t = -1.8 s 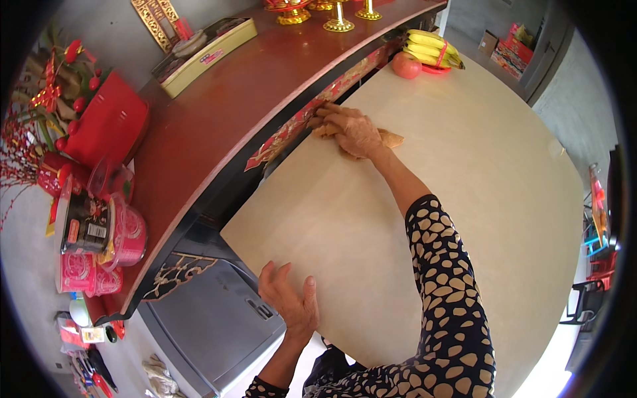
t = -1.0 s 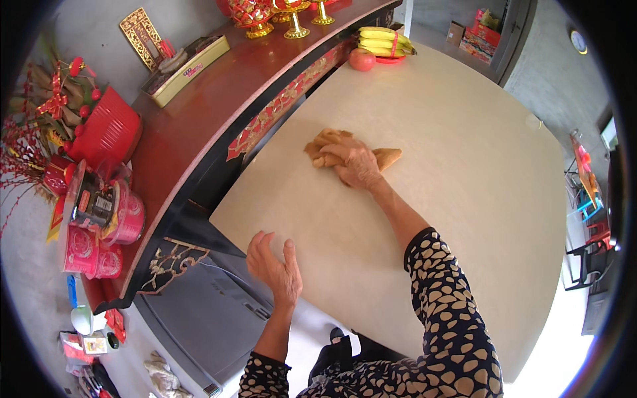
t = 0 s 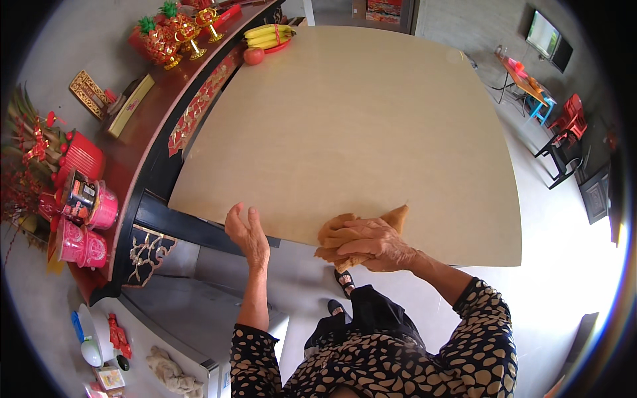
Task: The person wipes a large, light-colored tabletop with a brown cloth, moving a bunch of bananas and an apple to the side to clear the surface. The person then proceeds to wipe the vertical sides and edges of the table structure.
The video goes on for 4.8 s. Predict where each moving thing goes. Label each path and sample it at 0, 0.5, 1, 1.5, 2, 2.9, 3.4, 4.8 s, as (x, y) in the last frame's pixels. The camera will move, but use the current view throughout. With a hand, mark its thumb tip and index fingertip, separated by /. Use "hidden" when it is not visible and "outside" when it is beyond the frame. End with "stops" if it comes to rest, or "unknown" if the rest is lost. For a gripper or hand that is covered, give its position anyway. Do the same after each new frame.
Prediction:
brown cloth: (356, 236) (315, 155) (337, 104) (378, 170) (431, 234) (501, 154) (480, 120) (472, 236)
left hand: (254, 212)/(242, 206) (283, 212)/(269, 198) (285, 213)/(271, 201) (283, 203)/(270, 194) (281, 197)/(266, 190) (327, 231)/(316, 215) (350, 231)/(331, 215) (369, 253)/(351, 238)
right hand: (348, 261)/(344, 253) (301, 170)/(294, 160) (324, 108)/(322, 100) (364, 187)/(360, 172) (414, 250)/(416, 235) (490, 153)/(494, 142) (469, 116)/(471, 106) (462, 247)/(469, 229)

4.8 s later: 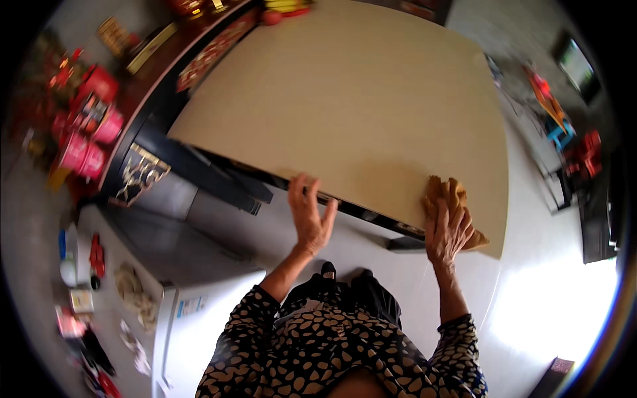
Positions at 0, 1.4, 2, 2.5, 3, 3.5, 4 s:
brown cloth: (446, 207) (260, 173) (194, 152) (250, 170) (226, 159) (265, 174) (349, 192)
left hand: (334, 200)/(317, 180) (272, 163)/(264, 167) (201, 145)/(204, 143) (265, 166)/(257, 166) (243, 157)/(235, 156) (291, 175)/(273, 168) (378, 195)/(362, 186)
right hand: (434, 217)/(443, 199) (334, 170)/(322, 149) (335, 176)/(327, 153) (333, 173)/(323, 151) (331, 174)/(325, 152) (321, 173)/(316, 153) (377, 191)/(366, 172)

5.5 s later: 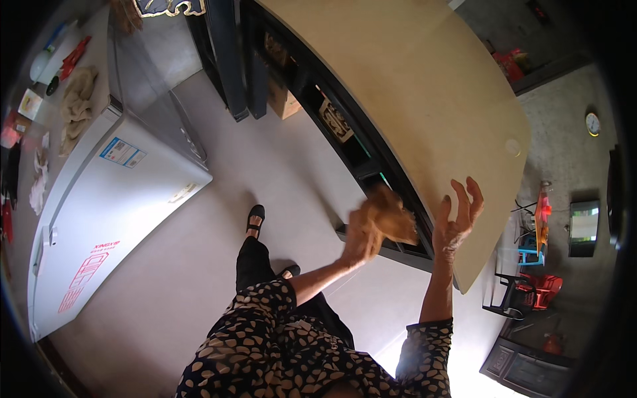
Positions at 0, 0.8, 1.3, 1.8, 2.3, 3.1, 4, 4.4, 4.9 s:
brown cloth: (388, 215) (336, 173) (387, 222) (359, 227) (361, 170) (421, 247) (402, 237) (376, 242) (355, 223)
left hand: (375, 211)/(365, 197) (346, 175)/(352, 172) (383, 238)/(388, 217) (349, 228)/(359, 220) (352, 139)/(357, 134) (413, 210)/(455, 215) (415, 205)/(449, 215) unknown
right hand: (448, 200)/(453, 182) (445, 215)/(448, 200) (440, 223)/(445, 210) (355, 238)/(375, 220) (378, 172)/(376, 165) (418, 228)/(430, 251) (380, 223)/(399, 233) (365, 235)/(380, 240) (358, 221)/(368, 227)

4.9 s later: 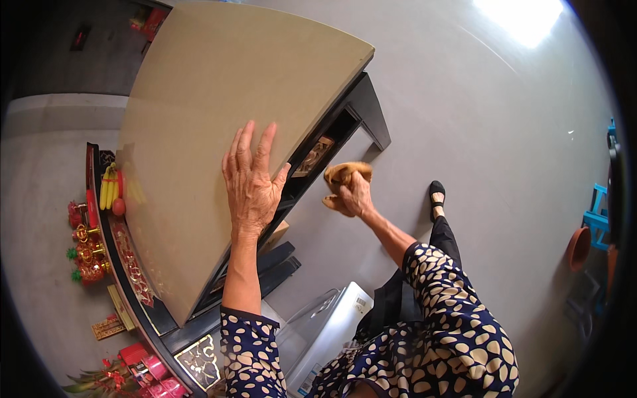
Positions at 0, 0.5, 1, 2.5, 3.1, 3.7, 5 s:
brown cloth: (345, 180) (301, 211) (305, 192) (349, 79) (371, 96) (359, 88) (279, 33)
right hand: (343, 178)/(347, 163) (303, 235)/(299, 208) (307, 227)/(303, 200) (336, 133)/(352, 84) (377, 115)/(368, 94) (371, 106)/(356, 95) (289, 53)/(273, 34)

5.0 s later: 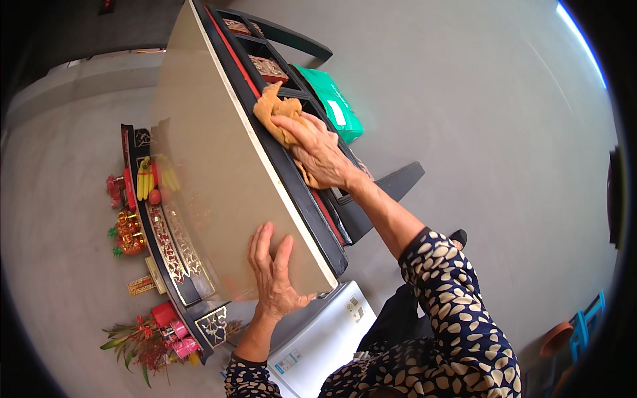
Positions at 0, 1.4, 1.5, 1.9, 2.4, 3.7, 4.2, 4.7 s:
brown cloth: (285, 119) (281, 119) (288, 131) (326, 199) (289, 122) (380, 180) (385, 183) (369, 181)
left hand: (324, 280)/(287, 236) (328, 276)/(286, 231) (326, 275)/(285, 231) (322, 269)/(283, 229) (324, 274)/(287, 231) (310, 270)/(274, 232) (312, 276)/(269, 237) (322, 289)/(276, 248)
right hand: (295, 153)/(276, 124) (275, 134)/(271, 113) (284, 156)/(277, 131) (330, 254)/(308, 218) (283, 146)/(277, 122) (372, 200)/(370, 183) (377, 199)/(379, 181) (366, 199)/(364, 180)

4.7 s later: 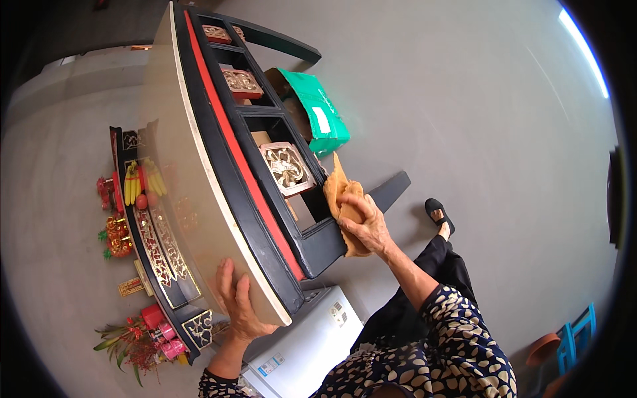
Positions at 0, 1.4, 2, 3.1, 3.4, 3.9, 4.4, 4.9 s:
brown cloth: (345, 202) (297, 122) (286, 118) (275, 100) (306, 102) (305, 121) (302, 204) (236, 107)
left hand: (291, 311)/(243, 276) (294, 325)/(282, 322) (297, 323)/(285, 317) (297, 328)/(287, 323) (298, 330)/(289, 324) (292, 322)/(283, 314) (286, 318)/(265, 294) (292, 320)/(280, 309)
right hand: (341, 221)/(341, 201) (300, 147)/(282, 145) (312, 141)/(275, 130) (302, 122)/(273, 103) (313, 112)/(298, 104) (300, 136)/(297, 119) (307, 233)/(298, 198) (240, 138)/(231, 119)

